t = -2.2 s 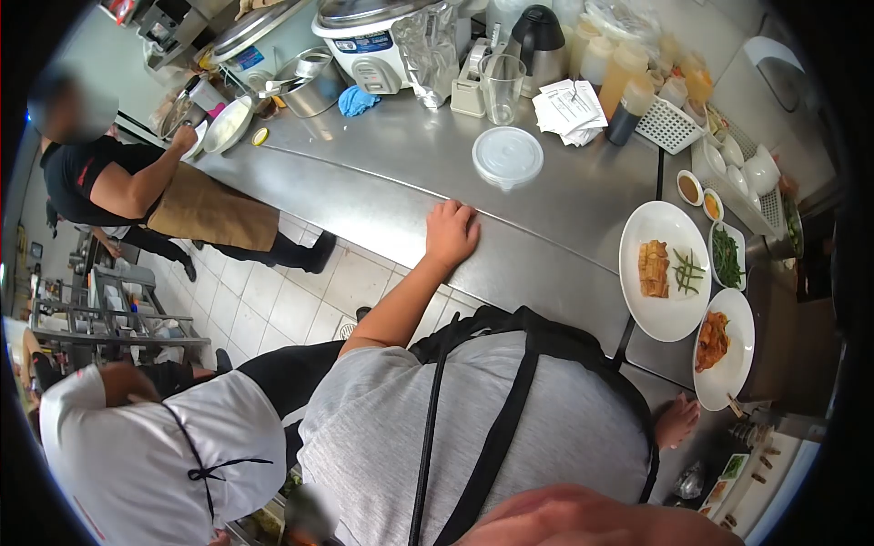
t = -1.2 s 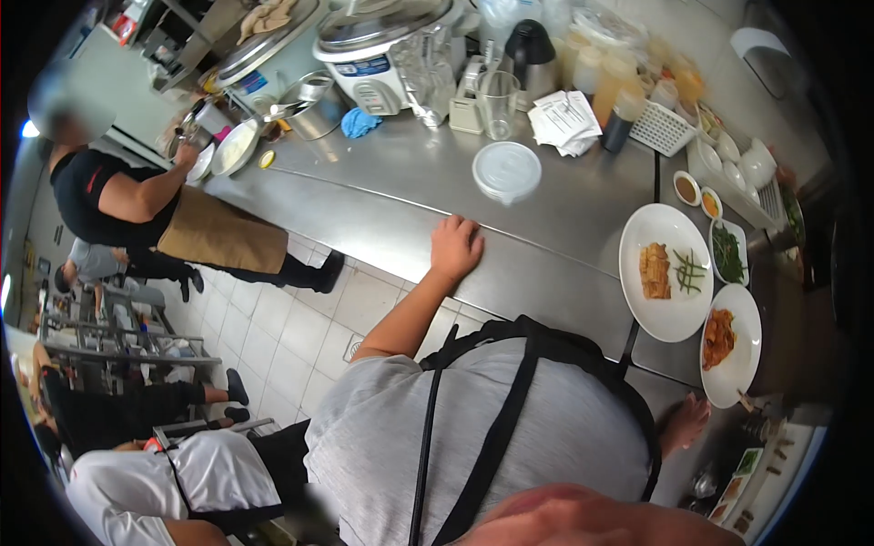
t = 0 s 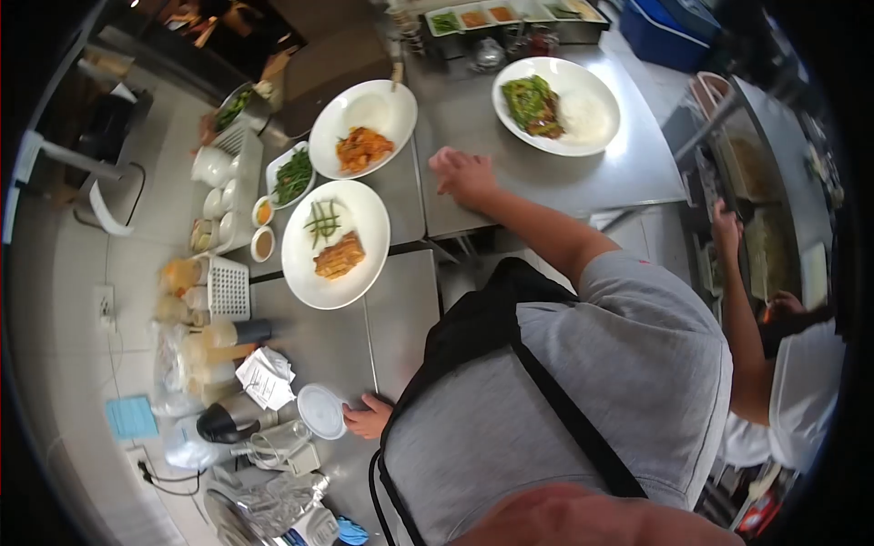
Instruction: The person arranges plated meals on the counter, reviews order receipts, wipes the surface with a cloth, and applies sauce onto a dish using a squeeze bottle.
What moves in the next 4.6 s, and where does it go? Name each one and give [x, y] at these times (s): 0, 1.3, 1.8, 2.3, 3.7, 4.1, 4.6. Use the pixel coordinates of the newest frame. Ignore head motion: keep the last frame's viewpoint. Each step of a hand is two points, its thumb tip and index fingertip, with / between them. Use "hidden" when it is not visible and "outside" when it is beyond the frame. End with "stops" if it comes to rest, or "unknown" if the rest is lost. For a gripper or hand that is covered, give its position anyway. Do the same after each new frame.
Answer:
pink wiping cloth: [445, 164] [624, 128] [628, 133] [623, 107] hidden [615, 98] [595, 71]
left hand: [361, 395]/[341, 406] [465, 108]/[460, 105] [501, 56]/[484, 46] [476, 54]/[472, 53] [491, 112]/[488, 105] [489, 101]/[489, 96] [484, 94]/[482, 90]
right hand: [446, 186]/[438, 163] [624, 135]/[620, 113] [624, 131]/[618, 112] [621, 106]/[619, 95] [523, 41]/[519, 38] [620, 110]/[622, 94] [582, 59]/[574, 47]

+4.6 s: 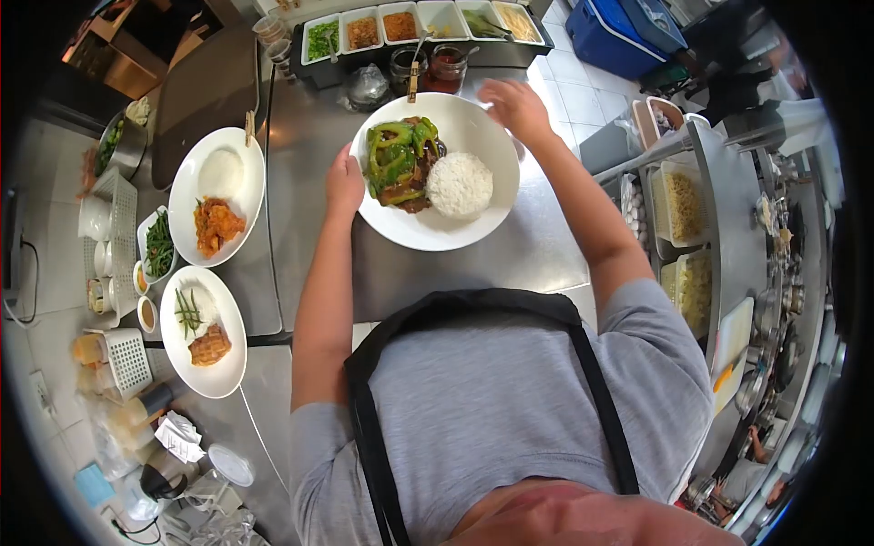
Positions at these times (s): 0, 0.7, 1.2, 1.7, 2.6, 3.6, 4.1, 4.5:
white plate of green pepper stir-fry and rice: [434, 171] [433, 171] [435, 170] [442, 197] [431, 211] [435, 209] [436, 207] [421, 198]
pink wiping cloth: [507, 126] [518, 197] [507, 188] [534, 228] [503, 145] [538, 268] [502, 286] [467, 291]
wooden clothespin: [412, 85] [415, 85] [420, 79] [356, 152] [338, 244] [343, 248] [344, 252] [371, 280]
left hand: [349, 156]/[350, 144] [349, 156]/[349, 145] [349, 157]/[349, 146] [370, 248]/[376, 247] [371, 156]/[378, 155] [366, 154]/[367, 150] [362, 153]/[363, 150] [338, 185]/[340, 180]
right hand: [492, 107]/[486, 89] [527, 191]/[516, 197] [507, 193]/[510, 179] [518, 176]/[520, 161] [485, 137]/[484, 136] [520, 236]/[510, 227] [503, 268]/[498, 258] [479, 268]/[481, 257]

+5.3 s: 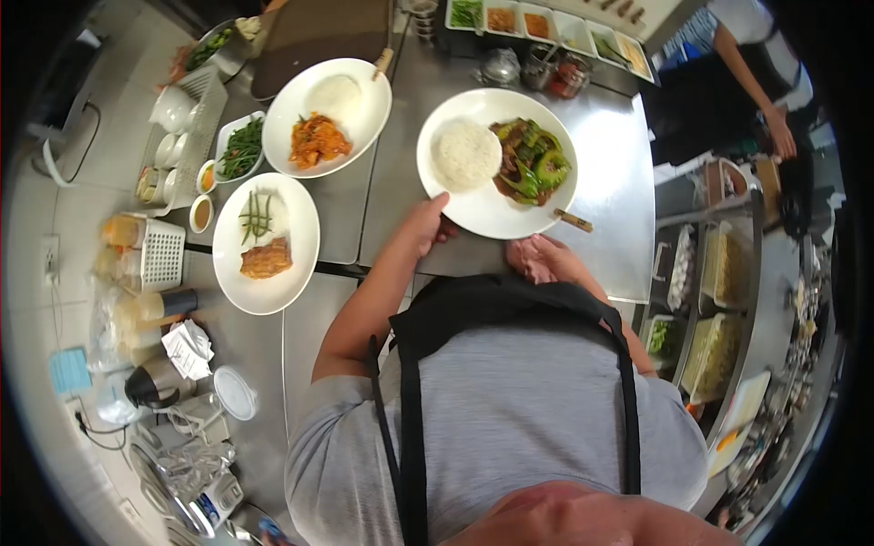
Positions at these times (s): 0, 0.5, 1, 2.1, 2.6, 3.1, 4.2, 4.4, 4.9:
white plate of green pepper stir-fry and rice: [497, 162] [471, 195] [448, 183] [461, 183] [466, 184] [462, 185] stops
pink wiping cloth: [527, 259] [565, 243] [549, 202] [539, 232] [543, 231] hidden hidden hidden hidden
wooden clothespin: [574, 220] [565, 168] [503, 113] [503, 116] stops
white plate of sliced pork and green beans: [266, 243] [266, 243] [266, 243] [266, 243] [268, 244] [283, 223] [273, 66] stops
small white dish of brown sauce: [201, 213] [201, 213] [201, 213] [198, 215] [198, 215] [198, 215] [201, 214] [202, 213] [253, 192]
left hand: [448, 194]/[460, 210] [407, 226]/[417, 243] [226, 290]/[228, 284] [193, 220]/[205, 223] [213, 234]/[226, 232] [233, 233]/[238, 226] [206, 220]/[200, 235] [202, 226]/[200, 223] [246, 201]/[249, 193]
right hand: [534, 235]/[521, 241] [540, 219]/[533, 224] [509, 165]/[504, 163] [530, 162]/[524, 168] stops

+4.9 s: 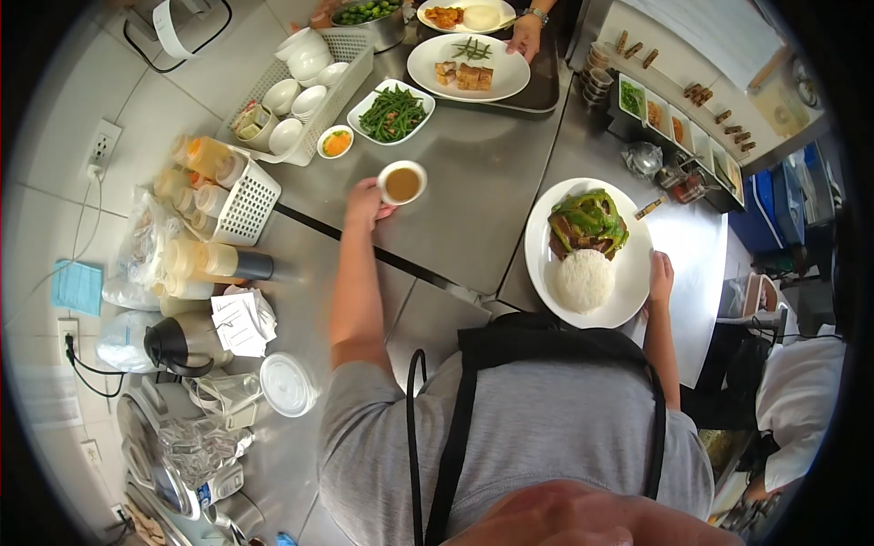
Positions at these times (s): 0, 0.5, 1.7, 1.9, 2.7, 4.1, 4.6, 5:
white plate of green pepper stir-fry and rice: [589, 253] [589, 254] [535, 228] [512, 228] [481, 226] stops
pink wiping cloth: hidden hidden [608, 289] [590, 291] [536, 301] [588, 267] stops
wooden clothespin: [649, 209] [648, 209] [608, 188] [586, 186] [551, 180] stops
small white dish of brown sauce: [402, 183] [511, 127] [534, 67] stops
translucent squeeze bottle of reddish sauce: hidden hidden hidden hidden [169, 296] [170, 284] [179, 282] [182, 279]
left hand: [382, 188]/[384, 180] [495, 131]/[492, 127] [383, 172]/[373, 171] [340, 210]/[325, 208] [179, 281]/[173, 298] [181, 262]/[157, 265] [170, 269]/[146, 284] [157, 290]/[109, 289]
right hand: [656, 252]/[649, 255] [656, 253]/[650, 255] [601, 240]/[600, 239] [586, 240]/[586, 240] [558, 231]/[558, 232] [563, 226]/[561, 227] [585, 213]/[601, 198] [445, 281]/[432, 216]

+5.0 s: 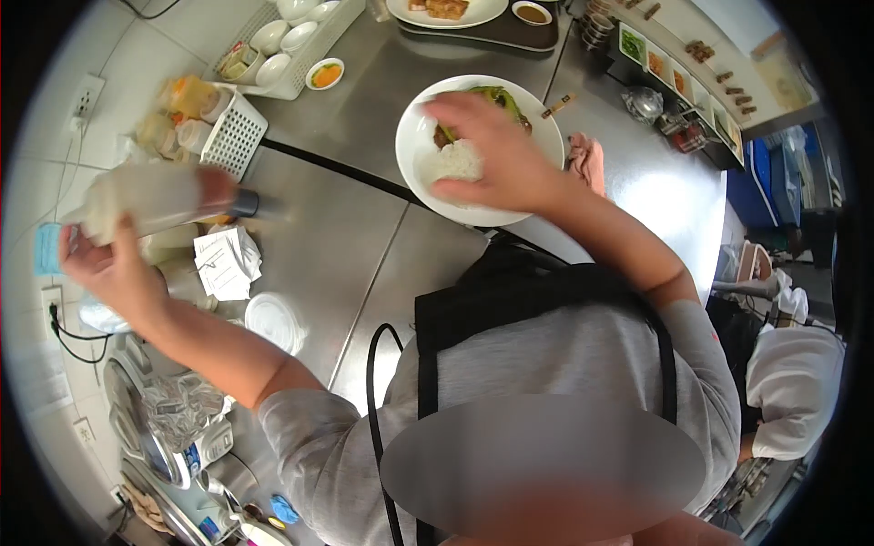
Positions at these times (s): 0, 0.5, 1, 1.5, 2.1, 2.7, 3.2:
white plate of green pepper stir-fry and rice: [475, 150] [475, 150] [475, 150] [483, 142] [474, 68] [472, 60] [472, 60]
wooden clothespin: [557, 105] hidden hidden hidden [534, 25] stops
translucent squeeze bottle of reddish sauce: [157, 195] [548, 114] [569, 112] [555, 92] [564, 96] [246, 187] [138, 245]
left hand: [129, 208]/[80, 215] [379, 131]/[358, 112] [406, 174]/[402, 176] [434, 176]/[444, 180] [442, 95]/[454, 103] [253, 176]/[191, 177] [127, 225]/[111, 257]
right hand: [444, 181]/[432, 107] [564, 142]/[549, 89] [573, 122]/[551, 88] [571, 124]/[568, 72] [561, 126]/[572, 70] [423, 201]/[392, 115] [531, 197]/[520, 170]

